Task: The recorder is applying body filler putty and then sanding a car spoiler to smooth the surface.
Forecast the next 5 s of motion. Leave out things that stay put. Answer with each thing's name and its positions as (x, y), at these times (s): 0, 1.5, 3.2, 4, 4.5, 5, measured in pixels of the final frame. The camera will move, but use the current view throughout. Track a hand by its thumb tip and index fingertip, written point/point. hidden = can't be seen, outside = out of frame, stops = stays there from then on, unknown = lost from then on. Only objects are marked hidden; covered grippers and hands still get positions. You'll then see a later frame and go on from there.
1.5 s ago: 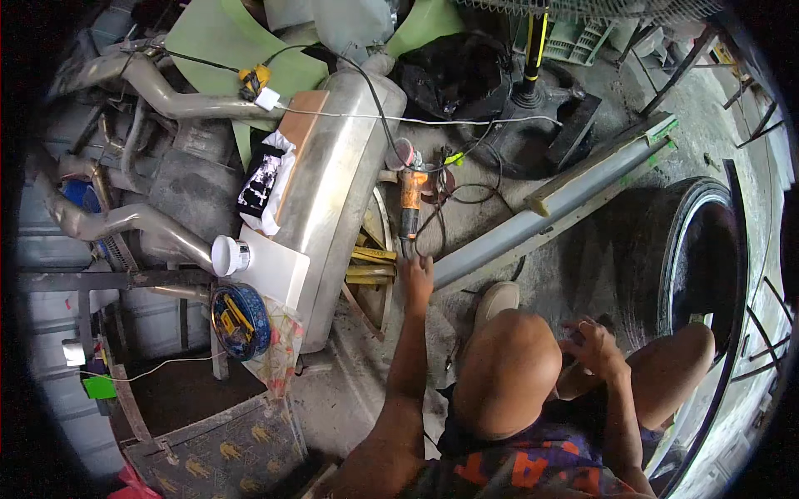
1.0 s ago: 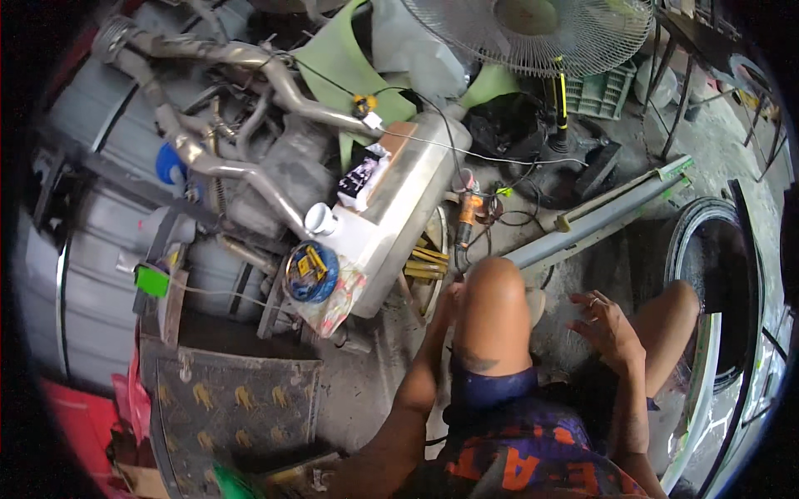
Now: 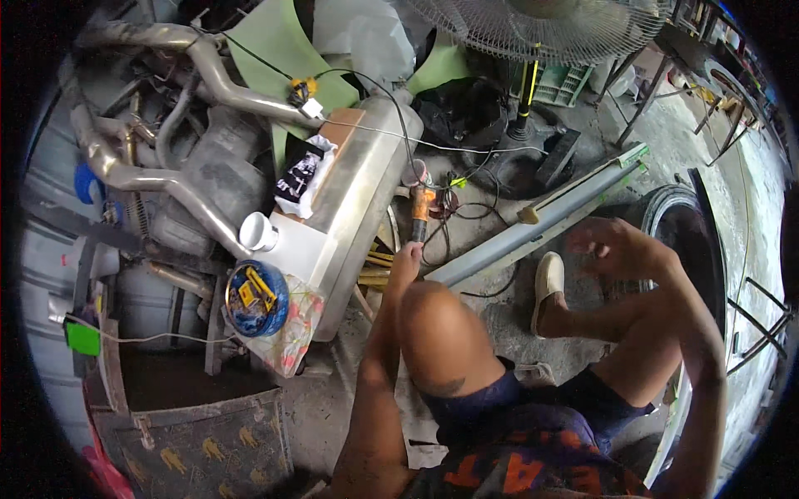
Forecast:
white phone charger: (312, 109) (312, 109) (309, 115) (326, 125) stops
black power plug with cord: hidden (429, 208) (319, 103) (320, 104) (316, 100) (307, 106)
left hand: (421, 248)/(418, 246) (448, 219)/(457, 224) (302, 93)/(300, 102) (292, 95)/(295, 103) (300, 90)/(301, 97) (294, 103)/(294, 107)
right hand: (582, 269)/(573, 248) (472, 208)/(472, 212) (309, 112)/(314, 117) (317, 117)/(327, 119) (318, 113)/(328, 115) (307, 117)/(320, 118)

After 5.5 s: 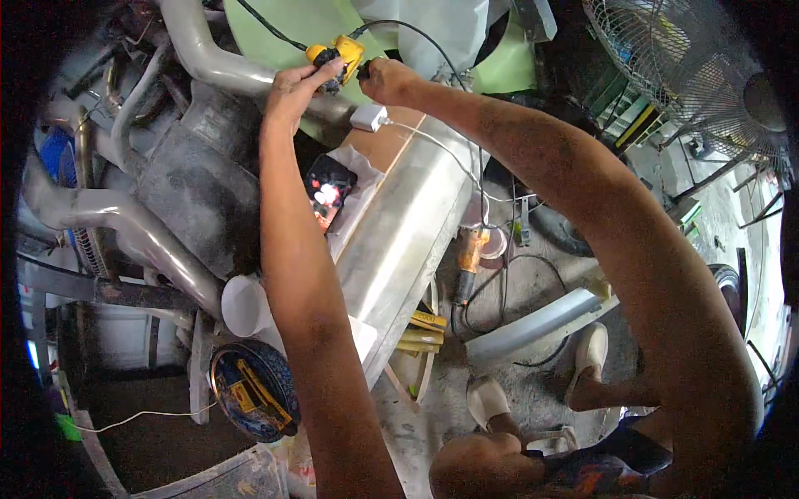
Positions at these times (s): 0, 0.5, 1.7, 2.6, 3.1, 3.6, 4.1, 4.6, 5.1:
orange angle grinder with sanding disc: (471, 254) (471, 254) (471, 254) (471, 254) (471, 254) (471, 254) (449, 235) (422, 272) (449, 345)
yellow extension socket: (337, 60) (323, 66) (337, 64) (320, 71) stops
black power plug with cord: (365, 72) (361, 88) (352, 89) (324, 91) stops
left hand: (339, 64)/(336, 72) (316, 64)/(321, 71) (333, 56)/(330, 73) (249, 102)/(260, 88) (450, 403)/(450, 401) (484, 306)/(471, 288) (456, 249)/(445, 226) (436, 276)/(426, 254) (450, 363)/(428, 341)
right hand: (359, 83)/(368, 85) (355, 94)/(378, 111) (347, 108)/(353, 95) (670, 293)/(667, 264) (719, 361)/(722, 336) (732, 400)/(734, 378) (657, 479)/(656, 463) (648, 491)/(647, 473) (650, 489)/(651, 477)

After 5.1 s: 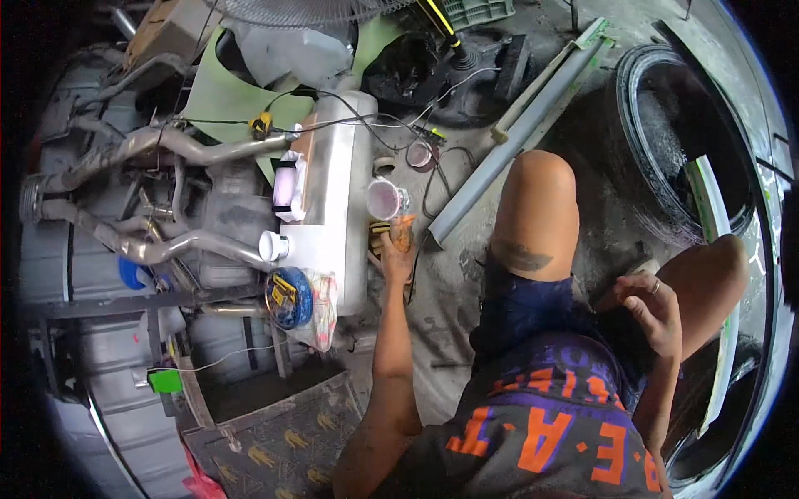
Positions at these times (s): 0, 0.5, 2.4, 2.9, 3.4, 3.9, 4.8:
orange angle grinder with sanding disc: (398, 230) (342, 260) hidden hidden hidden (701, 235) (615, 192)
left hand: (413, 246)/(390, 235) (370, 256)/(331, 244) (459, 258)/(427, 236) (496, 298)/(489, 302) (453, 221)/(448, 219) (587, 184)/(591, 176) (613, 167)/(627, 173)
right hand: (626, 300)/(622, 284) (587, 301)/(580, 272) unknown

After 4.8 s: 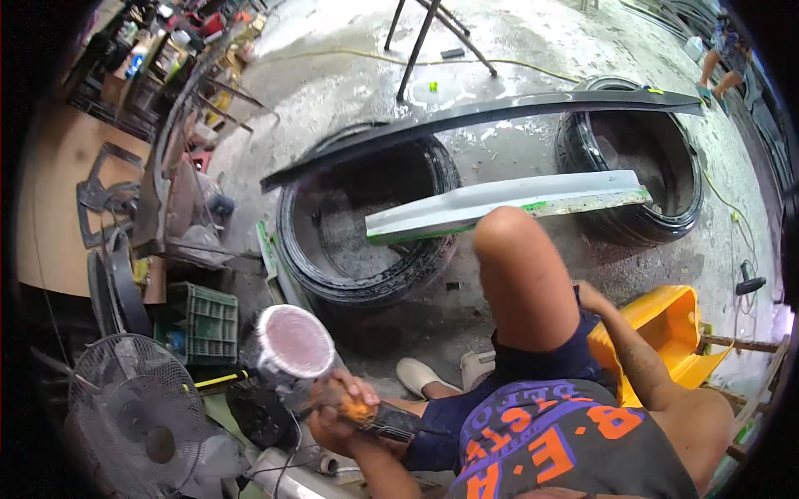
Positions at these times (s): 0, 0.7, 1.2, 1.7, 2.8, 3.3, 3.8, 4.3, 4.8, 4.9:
orange angle grinder with sanding disc: (347, 402) (337, 366) (315, 432) (323, 459) (364, 377) (365, 382) (294, 469) (378, 458) (363, 431) (371, 419)
grey and green car spoiler: (506, 202) (506, 202) (506, 202) (506, 202) (507, 194) (506, 190) (510, 180) (518, 165) stops
left hand: (322, 412)/(338, 376) (315, 374)/(333, 338) (286, 444)/(300, 404) (299, 470)/(311, 436) (336, 380)/(364, 353) (340, 383)/(365, 355) (272, 485)/(280, 444) (361, 473)/(368, 450) (369, 447)/(377, 427) (389, 427)/(385, 421)
right hand: (559, 287)/(559, 285) (555, 277)/(566, 266) (647, 229)/(638, 223) (528, 207)/(516, 212) (518, 175)/(513, 186) (518, 171)/(512, 180) (526, 164)/(517, 171) (528, 152)/(515, 155) stops

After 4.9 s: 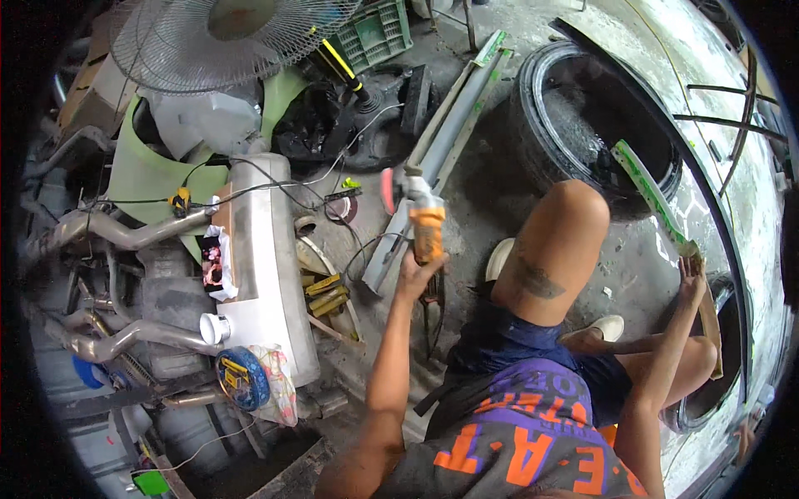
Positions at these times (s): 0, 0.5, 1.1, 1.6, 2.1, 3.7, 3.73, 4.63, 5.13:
orange angle grinder with sanding disc: (426, 231) (439, 272) (443, 275) hidden hidden hidden hidden hidden hidden
grey and green car spoiler: (690, 251) (691, 252) (694, 271) (677, 258) (670, 253) stops
left hand: (438, 255)/(433, 247) (444, 287)/(426, 272) (397, 257)/(393, 257) (372, 244)/(371, 244) (342, 173)/(338, 171) (630, 207)/(624, 213) stops
right hand: (706, 258)/(697, 248) (704, 263)/(695, 253) (701, 276)/(693, 267) (697, 273)/(675, 247) (680, 244)/(663, 235) stops

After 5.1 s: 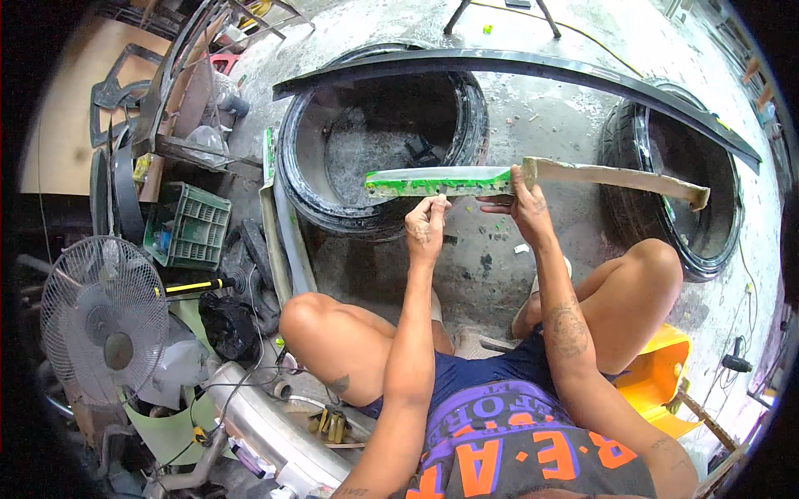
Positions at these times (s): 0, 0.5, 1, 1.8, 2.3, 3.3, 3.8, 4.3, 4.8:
grey and green car spoiler: (526, 175) (529, 172) (529, 174) (525, 172) (524, 175) (509, 169) (526, 174) (535, 170) (540, 165)
small metal blade: (442, 196) (446, 194) (446, 196) (443, 192) (444, 189) (392, 235) (366, 258) (287, 251) (225, 285)
left hand: (443, 196)/(448, 206) (447, 195)/(450, 202) (448, 198)/(455, 206) (457, 193)/(446, 191) (455, 190)/(450, 195) (437, 229)/(432, 217) (385, 242)/(385, 250) (306, 240)/(306, 242) (240, 276)/(245, 275)
right hand: (519, 166)/(494, 177) (522, 166)/(496, 176) (521, 168)/(496, 179) (522, 164)/(493, 175) (519, 165)/(492, 179) (546, 152)/(499, 159) (535, 156)/(485, 172) (545, 154)/(500, 165) (545, 151)/(514, 152)

